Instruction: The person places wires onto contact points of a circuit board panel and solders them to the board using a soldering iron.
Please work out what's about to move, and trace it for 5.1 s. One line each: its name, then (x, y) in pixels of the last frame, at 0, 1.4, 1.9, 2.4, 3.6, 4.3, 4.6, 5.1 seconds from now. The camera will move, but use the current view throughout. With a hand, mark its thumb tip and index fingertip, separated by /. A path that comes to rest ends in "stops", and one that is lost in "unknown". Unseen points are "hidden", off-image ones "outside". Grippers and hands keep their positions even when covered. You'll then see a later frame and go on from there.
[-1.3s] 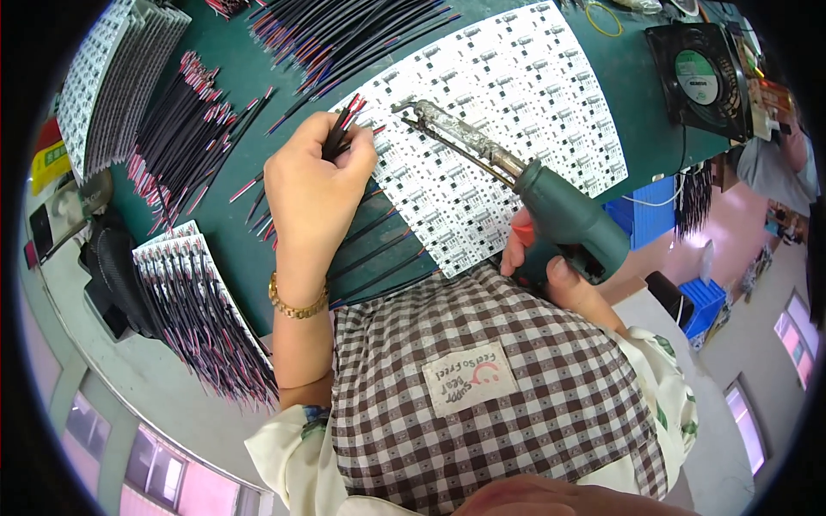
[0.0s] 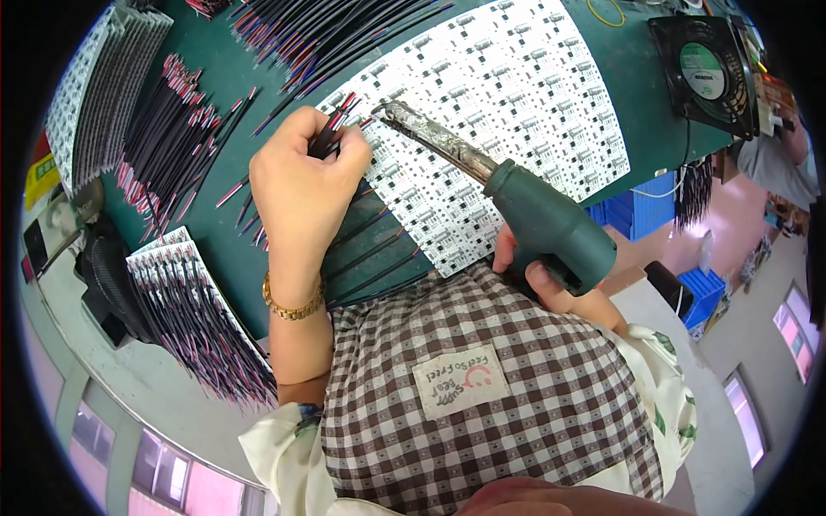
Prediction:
green soldering gun: (523, 200) (534, 192) (533, 195) (537, 195) (542, 204) (568, 195) (559, 179) (543, 191)
bunch of black wires with red and white tips: (324, 137) (317, 131) (320, 132) (325, 132) (325, 129) (317, 138) (277, 139) (312, 147)
left hand: (346, 133)/(330, 148) (347, 127)/(331, 144) (352, 130)/(336, 142) (355, 130)/(339, 140) (362, 134)/(340, 143) (350, 135)/(337, 140) (299, 119)/(279, 116) (335, 141)/(329, 135)
right hand: (523, 272)/(499, 223) (520, 259)/(502, 226) (533, 274)/(505, 210) (531, 269)/(509, 218) (519, 265)/(513, 231) (542, 258)/(527, 207) (528, 235)/(518, 185) (516, 255)/(506, 194)

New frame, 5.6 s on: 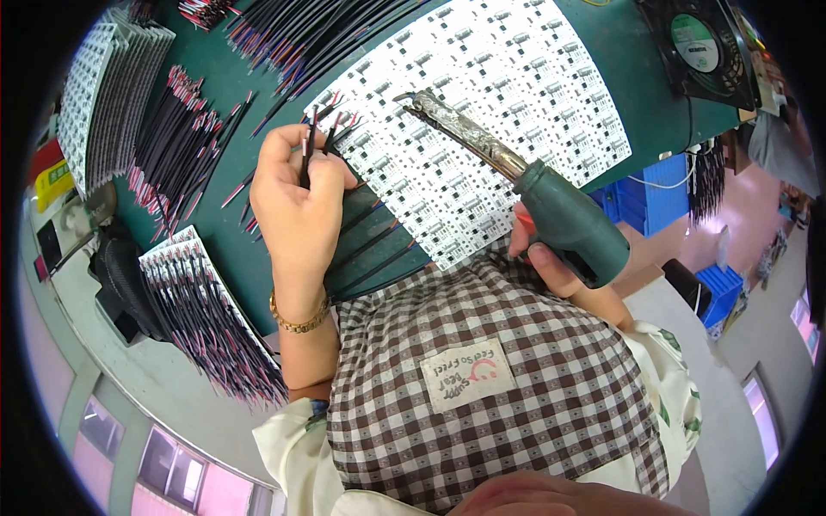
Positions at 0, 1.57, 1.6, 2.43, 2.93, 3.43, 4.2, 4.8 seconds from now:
green soldering gun: (549, 196) (533, 206) (536, 206) (542, 205) (568, 205) (558, 208) (560, 207) (586, 200)
bunch of black wires with red and white tips: (310, 161) (339, 157) (339, 157) (329, 141) (332, 142) (333, 141) (333, 139) (205, 166)
left hand: (321, 150)/(326, 136) (364, 143)/(351, 146) (364, 143)/(351, 145) (367, 141)/(346, 143) (365, 138)/(348, 135) (370, 141)/(350, 139) (373, 140)/(352, 137) (233, 151)/(228, 123)
right hand: (522, 255)/(515, 204) (521, 267)/(516, 244) (522, 267)/(517, 245) (533, 268)/(524, 239) (541, 277)/(526, 226) (552, 284)/(528, 218) (546, 282)/(528, 228) (570, 264)/(543, 199)

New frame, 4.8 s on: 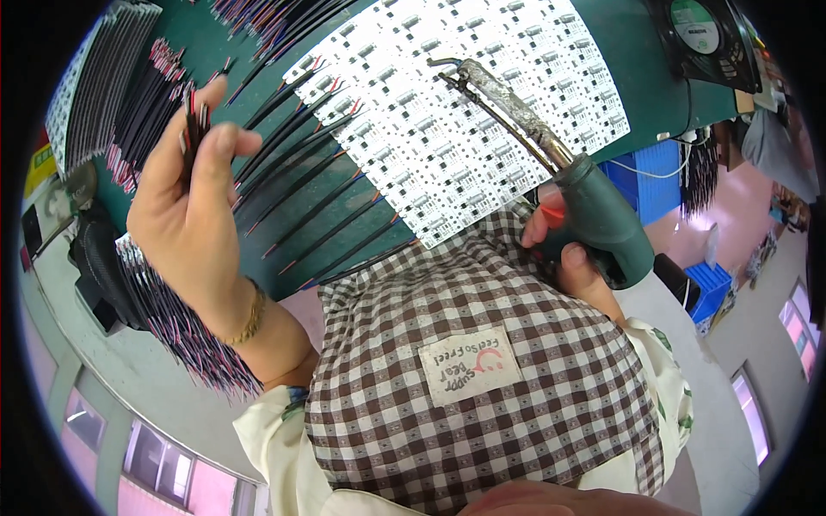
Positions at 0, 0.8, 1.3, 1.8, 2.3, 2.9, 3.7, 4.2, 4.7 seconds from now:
green soldering gun: (589, 193) (558, 209) (553, 219) (549, 216) (579, 218) (571, 226) (580, 230) (550, 236) (544, 231)
bunch of black wires with red and white tips: (192, 144) (300, 154) (330, 172) (333, 173) (356, 175) (358, 170) (347, 175) (366, 185) (370, 203)
left hand: (222, 127)/(218, 98) (327, 148)/(317, 134) (349, 162)/(347, 145) (350, 160)/(347, 138) (364, 158)/(358, 144) (360, 163)/(362, 145) (361, 165)/(367, 141) (351, 169)/(369, 140) (359, 165)/(369, 135)
right hand: (570, 258)/(543, 188) (528, 247)/(519, 212) (535, 283)/(519, 220) (539, 276)/(518, 221) (546, 285)/(536, 227) (540, 277)/(527, 246) (547, 278)/(539, 250) (537, 259)/(521, 231) (526, 271)/(519, 235)

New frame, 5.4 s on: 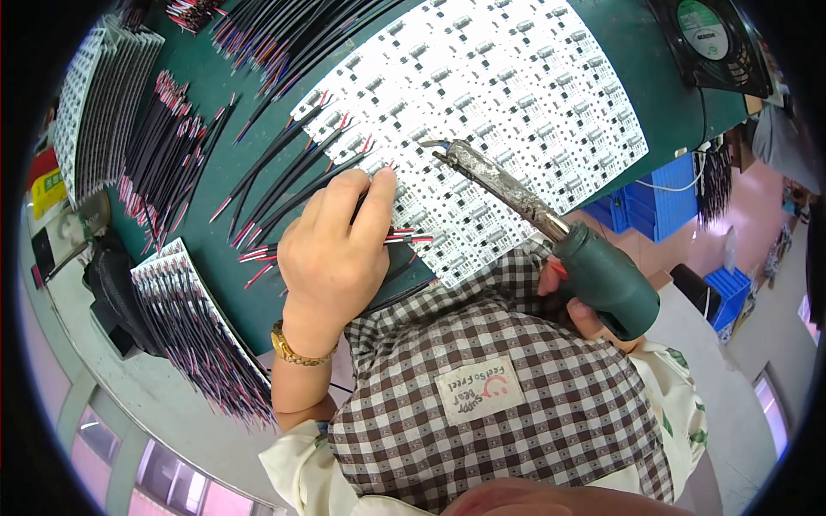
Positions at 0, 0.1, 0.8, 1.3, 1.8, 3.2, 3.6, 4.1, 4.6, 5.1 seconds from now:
green soldering gun: (587, 255) (586, 255) (578, 261) (595, 245) (577, 237) (562, 260) (542, 250) (585, 251) (562, 250) (589, 254)
bunch of black wires with red and white tips: (390, 237) (386, 234) (387, 238) (332, 299) (359, 227) (357, 213) (344, 207) (351, 199) (347, 193) (350, 190)
left hand: (371, 206)/(384, 176) (370, 202)/(381, 173) (376, 205)/(388, 175) (362, 241)/(339, 193) (353, 215)/(363, 191) (377, 206)/(365, 202) (363, 197)/(352, 193) (370, 191)/(359, 187) (377, 187)/(366, 188) (380, 187)/(364, 184)
right hand: (550, 311)/(553, 263) (549, 313)/(552, 263) (555, 305)/(548, 272) (562, 291)/(554, 282) (544, 286)/(537, 271) (555, 306)/(544, 251) (524, 294)/(517, 245) (564, 311)/(545, 249) (543, 302)/(539, 277) (555, 304)/(550, 279)

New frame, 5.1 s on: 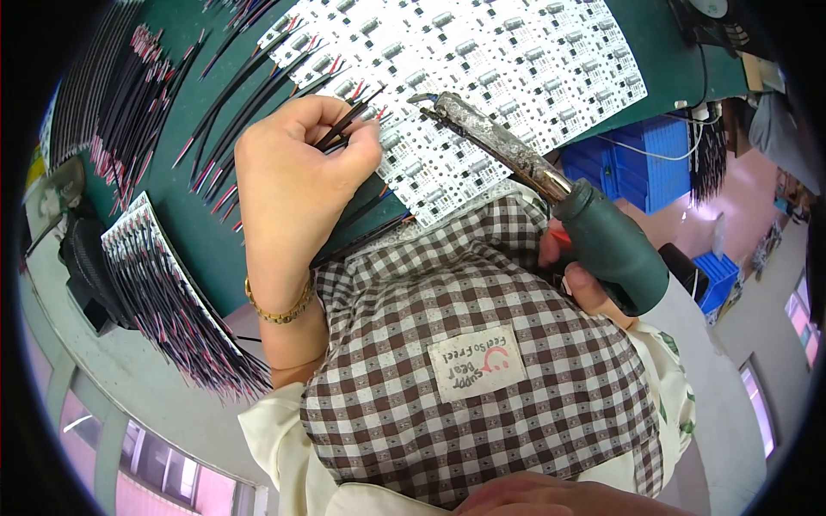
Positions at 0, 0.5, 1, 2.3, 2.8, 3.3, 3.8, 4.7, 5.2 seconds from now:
green soldering gun: (591, 218) (583, 223) (610, 223) (599, 225) (581, 234) (576, 226) (587, 232) (579, 239) (582, 241)
bunch of black wires with red and white tips: (332, 134) (340, 123) (338, 124) (385, 144) (413, 166) (410, 162) (411, 157) (400, 171) (403, 174)
left hand: (365, 131)/(348, 128) (385, 128)/(358, 130) (379, 130)/(358, 128) (372, 146)/(371, 130) (390, 170)/(396, 139) (375, 175)/(389, 136) (375, 163)/(391, 134) (382, 154)/(397, 134) (383, 160)/(399, 137)
right hand: (552, 268)/(548, 240) (556, 278)/(557, 239) (566, 274)/(561, 216) (561, 261)/(555, 230) (559, 278)/(559, 239) (548, 277)/(547, 243) (552, 284)/(557, 238) (555, 287)/(556, 238) (550, 295)/(551, 253)

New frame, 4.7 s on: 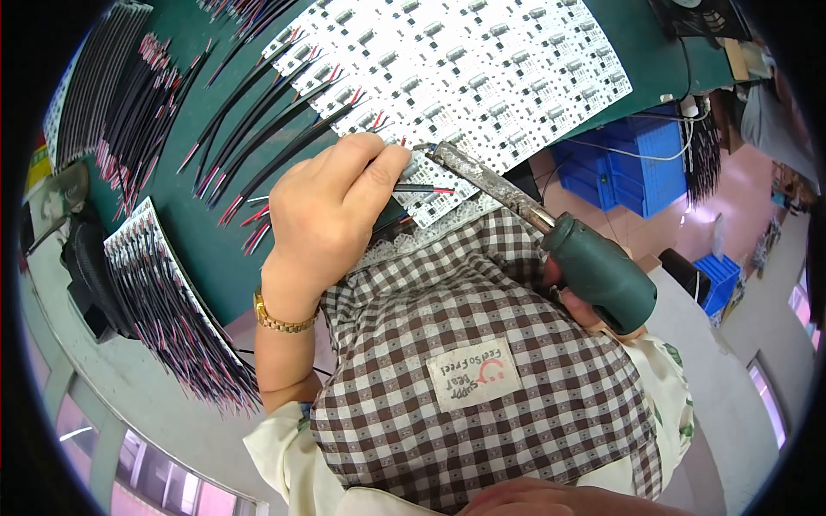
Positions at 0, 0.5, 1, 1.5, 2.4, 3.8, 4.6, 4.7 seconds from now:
green soldering gun: (576, 246) (578, 248) (571, 249) (568, 249) (596, 245) (561, 159) (577, 153) (589, 175)
bunch of black wires with red and white tips: (403, 188) (406, 192) (412, 203) (414, 205) (410, 205) (315, 251) (379, 190) (375, 187)
left hand: (385, 174)/(398, 154) (386, 179)/(401, 157) (392, 187)/(405, 160) (393, 188)/(406, 161) (390, 190)/(402, 164) (329, 211)/(307, 176) (396, 175)/(394, 168) (390, 167)/(388, 162)
right hand: (555, 295)/(553, 247) (551, 303)/(549, 262) (548, 294)/(548, 251) (548, 297)/(545, 263) (562, 290)/(559, 265) (541, 237)/(502, 184) (540, 228)/(512, 163) (557, 238)/(535, 175)

